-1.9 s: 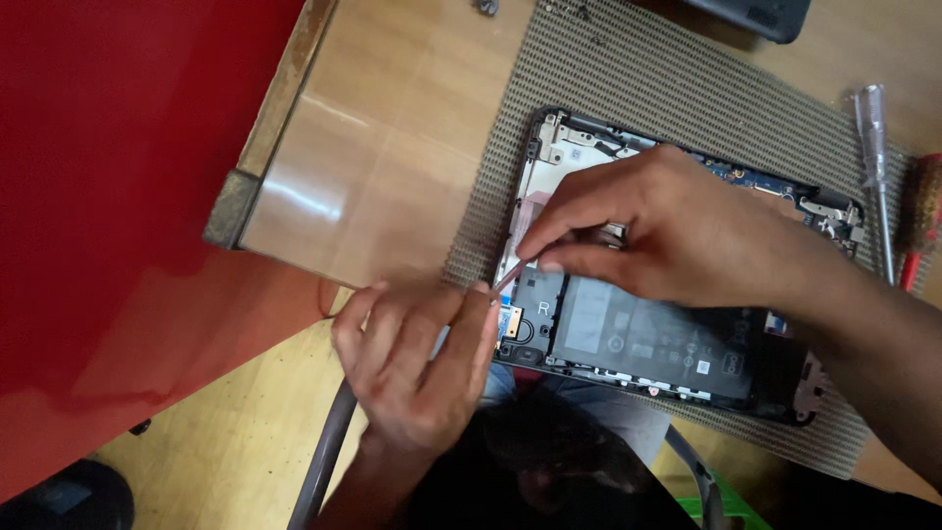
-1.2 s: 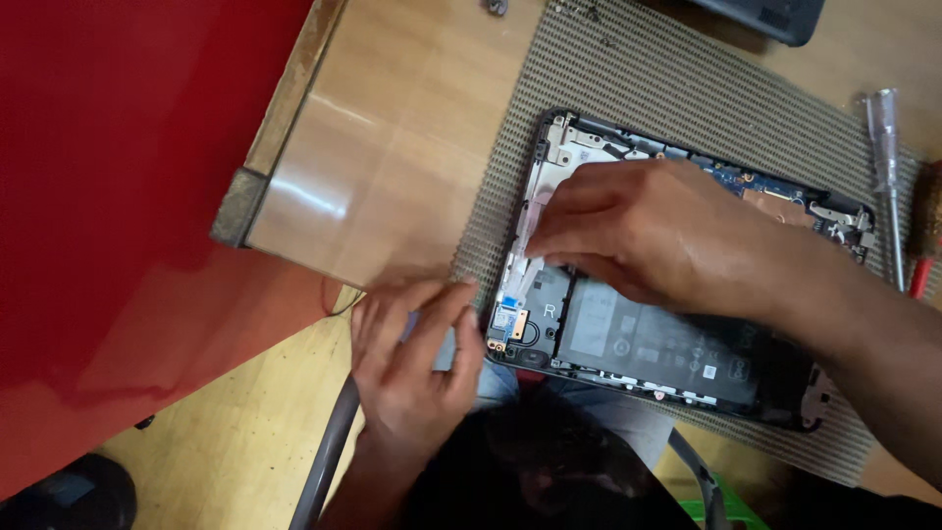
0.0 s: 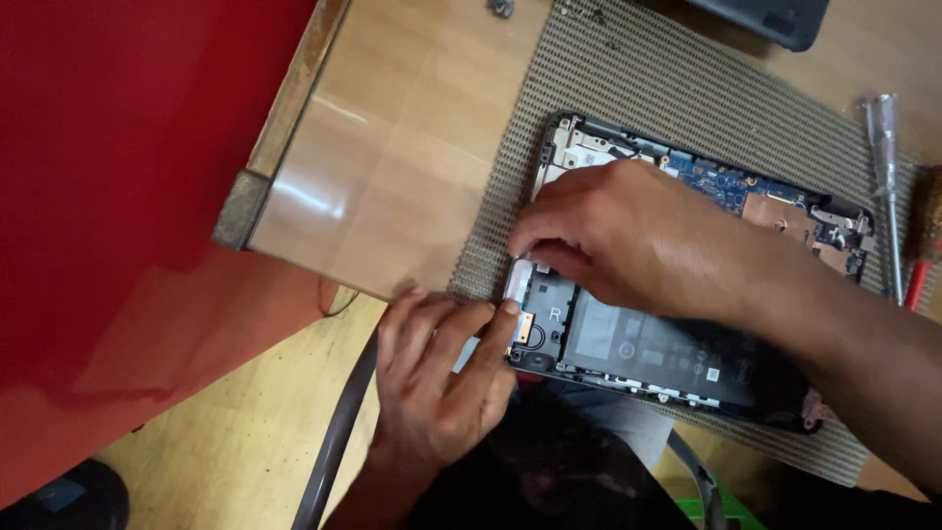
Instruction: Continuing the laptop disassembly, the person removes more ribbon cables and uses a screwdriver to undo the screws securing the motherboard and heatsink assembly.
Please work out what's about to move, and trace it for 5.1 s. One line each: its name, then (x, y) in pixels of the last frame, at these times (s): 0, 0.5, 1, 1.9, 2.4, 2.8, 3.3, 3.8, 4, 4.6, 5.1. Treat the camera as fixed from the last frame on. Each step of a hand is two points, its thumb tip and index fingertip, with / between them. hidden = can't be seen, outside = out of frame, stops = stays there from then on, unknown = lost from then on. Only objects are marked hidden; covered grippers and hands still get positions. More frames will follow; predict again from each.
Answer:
small silver metal bracket: (520, 280) (537, 219) (572, 228) (611, 232) (668, 211) (644, 226) (640, 229) (632, 224) (634, 225) (639, 223) (629, 224)
left hand: (481, 340)/(513, 309) (487, 298)/(501, 267) (528, 299)/(529, 276) (534, 292)/(571, 255) (550, 280)/(575, 254) (575, 262)/(603, 223) (572, 263)/(593, 221) (572, 276)/(615, 239) (579, 284)/(616, 241) (592, 278)/(619, 241) (583, 280)/(623, 241)
right hand: (533, 260)/(519, 262) (560, 197)/(560, 193) (597, 209)/(591, 200) (642, 214)/(638, 201) (698, 196)/(707, 191) (677, 226)/(679, 221) (667, 227)/(646, 209) (657, 220)/(639, 213) (657, 226)/(639, 208) (689, 219)/(672, 197) (648, 222)/(631, 208)

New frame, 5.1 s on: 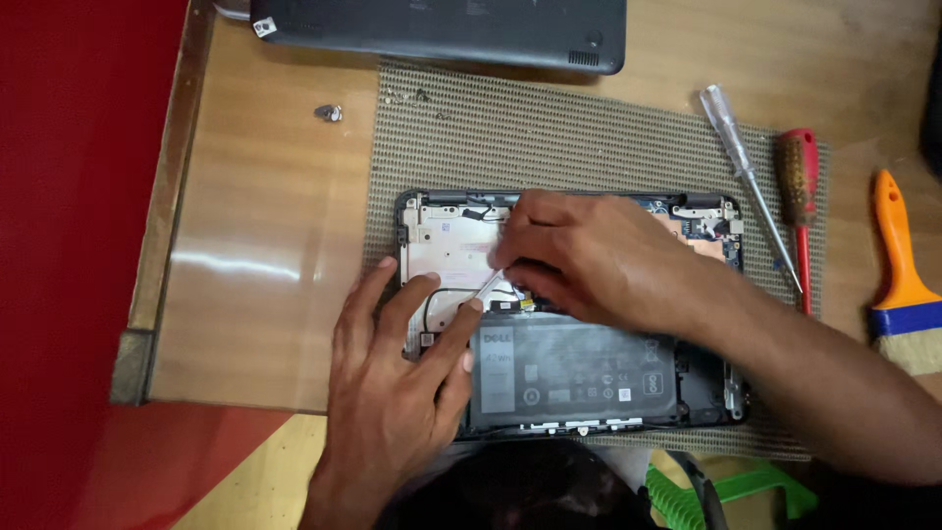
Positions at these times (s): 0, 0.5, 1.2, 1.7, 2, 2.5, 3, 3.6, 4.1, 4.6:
small silver metal bracket: (489, 284) (496, 297) (502, 294) (562, 233) (680, 228) (742, 190) (630, 179) (630, 161) (638, 155) (649, 164)
left hand: (458, 349)/(479, 306) (457, 352)/(475, 311) (463, 352)/(482, 309) (453, 352)/(458, 288) (450, 349)/(448, 284) (446, 330)/(441, 275) (600, 178)/(620, 147) (590, 177)/(603, 168) (614, 192)/(614, 183) (637, 195)/(645, 169)
right hand: (510, 275)/(492, 265) (520, 299)/(506, 282) (503, 306)/(506, 290) (583, 241)/(579, 242) (704, 236)/(690, 226) (754, 203)/(756, 182) (664, 182)/(651, 151) (660, 136)/(646, 128) (656, 151)/(648, 120) (629, 190)/(635, 149)

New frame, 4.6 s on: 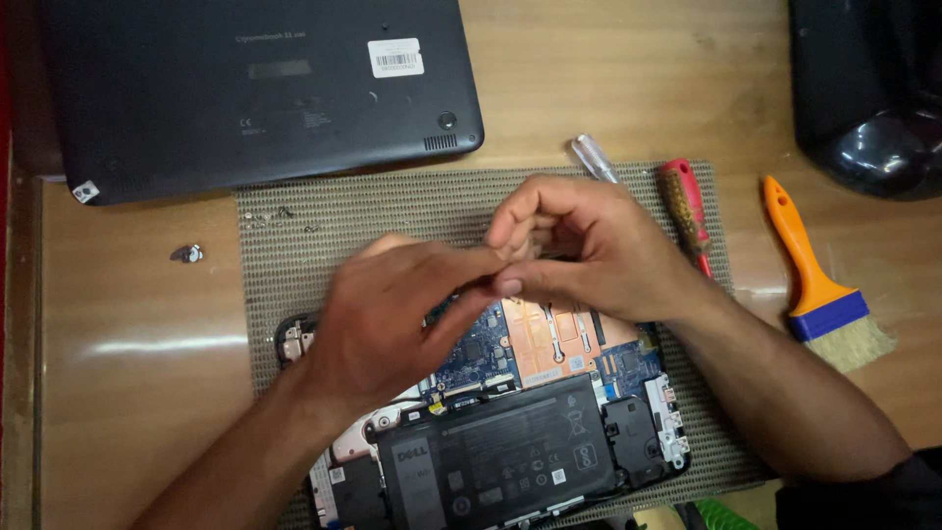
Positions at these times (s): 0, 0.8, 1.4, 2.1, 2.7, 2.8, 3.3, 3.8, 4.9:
small silver metal bracket: (508, 261) (471, 282) (460, 292) (466, 280) (476, 276) (484, 273) (486, 271) (484, 278) (617, 279)
left hand: (504, 294)/(503, 270) (455, 273)/(447, 287) (411, 255)/(430, 260) (438, 282)/(449, 280) (456, 285)/(468, 259) (456, 288)/(468, 269) (450, 276)/(453, 287) (458, 276)/(460, 284) (476, 295)/(485, 278)
right hand: (498, 289)/(490, 249) (492, 299)/(476, 273) (489, 295)/(478, 282) (494, 287)/(479, 269) (509, 278)/(495, 270) (512, 265)/(498, 260) (512, 262)/(499, 247) (508, 280)/(491, 272) (641, 281)/(625, 274)

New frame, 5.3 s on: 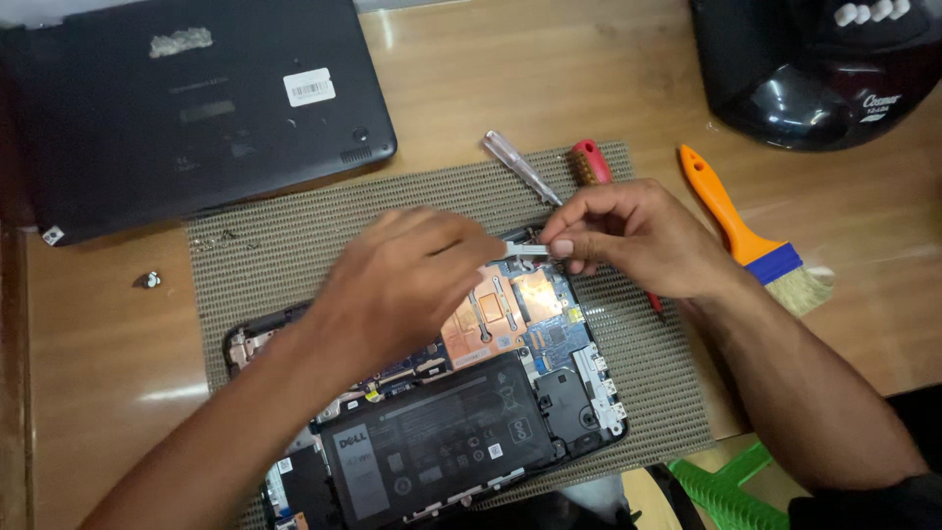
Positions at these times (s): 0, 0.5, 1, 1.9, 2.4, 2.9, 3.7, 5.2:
small silver metal bracket: (527, 250) (535, 259) (544, 254) (552, 262) (544, 258) (538, 261) (557, 261) (547, 232)
left hand: (481, 259)/(503, 249) (520, 249)/(516, 243) (520, 246)/(512, 246) (517, 231)/(527, 243) (513, 230)/(528, 234) (515, 244)/(511, 238) (523, 249)/(506, 248) (516, 233)/(510, 238)
right hand: (553, 248)/(544, 241) (558, 269)/(543, 257) (569, 257)/(557, 248) (576, 271)/(565, 256) (563, 272)/(564, 258) (574, 264)/(569, 254) (571, 260)/(563, 262) (567, 235)/(560, 223)

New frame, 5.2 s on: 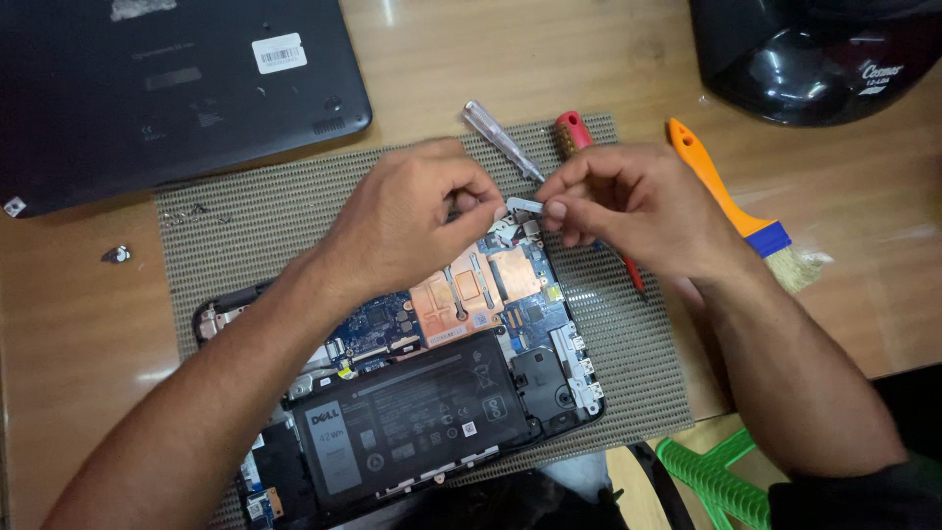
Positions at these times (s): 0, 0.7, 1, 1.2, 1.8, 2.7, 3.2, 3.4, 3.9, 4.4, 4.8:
small silver metal bracket: (524, 206) (520, 214) (504, 223) (504, 210) (485, 187) (470, 229) (470, 228) (478, 229) stops
left hand: (492, 206)/(486, 211) (485, 214)/(489, 208) (473, 204)/(484, 193) (478, 194)/(496, 176) (474, 203)/(497, 179) (451, 215)/(455, 215) (448, 218)/(452, 218) (450, 224)/(452, 222) (454, 227)/(451, 226) (453, 228)/(450, 224) (460, 233)/(445, 230)
right hand: (546, 209)/(539, 197) (535, 230)/(533, 204) (522, 249)/(517, 227) (518, 248)/(516, 212) (520, 200)/(530, 162) (497, 234)/(492, 225) (495, 234)/(491, 227) (508, 218)/(503, 209) (507, 230)/(502, 225) (507, 248)/(507, 245) (516, 223)/(514, 215)

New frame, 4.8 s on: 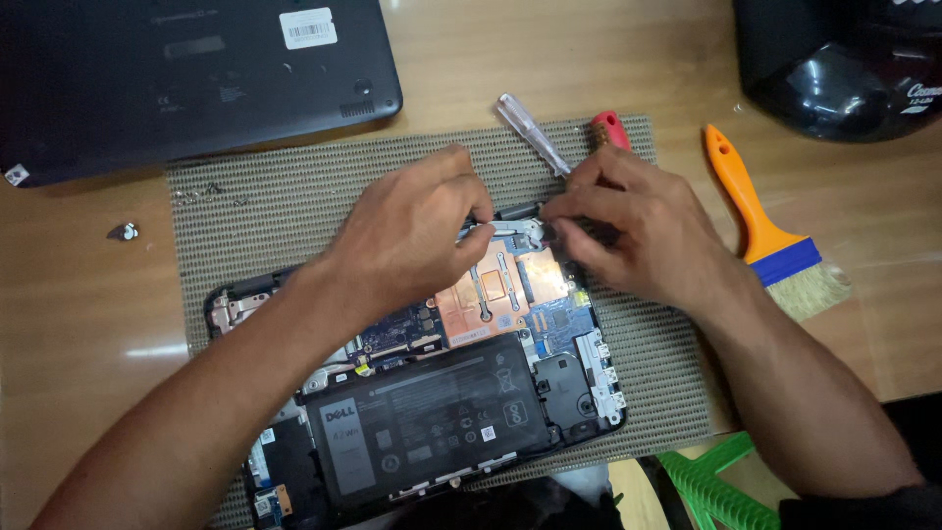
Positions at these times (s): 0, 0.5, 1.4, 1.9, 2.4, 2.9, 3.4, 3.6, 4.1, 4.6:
small silver metal bracket: (514, 227) (511, 225) (570, 198) (579, 192) (576, 195) (574, 209) (567, 214) (569, 218) stops
left hand: (486, 229)/(472, 226) (496, 232)/(482, 223) (557, 194)/(555, 186) (565, 170)/(568, 147) (558, 179)/(565, 168) (535, 215)/(532, 199) (538, 208)/(541, 196) (541, 212)/(544, 202) stops
right hand: (550, 223)/(546, 215) (571, 183)/(570, 173) (591, 207)/(584, 187) (595, 235)/(581, 173) (590, 210)/(578, 192) (583, 217)/(571, 190) (577, 228)/(565, 202) (577, 228)/(565, 206) (579, 229)/(565, 211) (576, 238)/(564, 210)

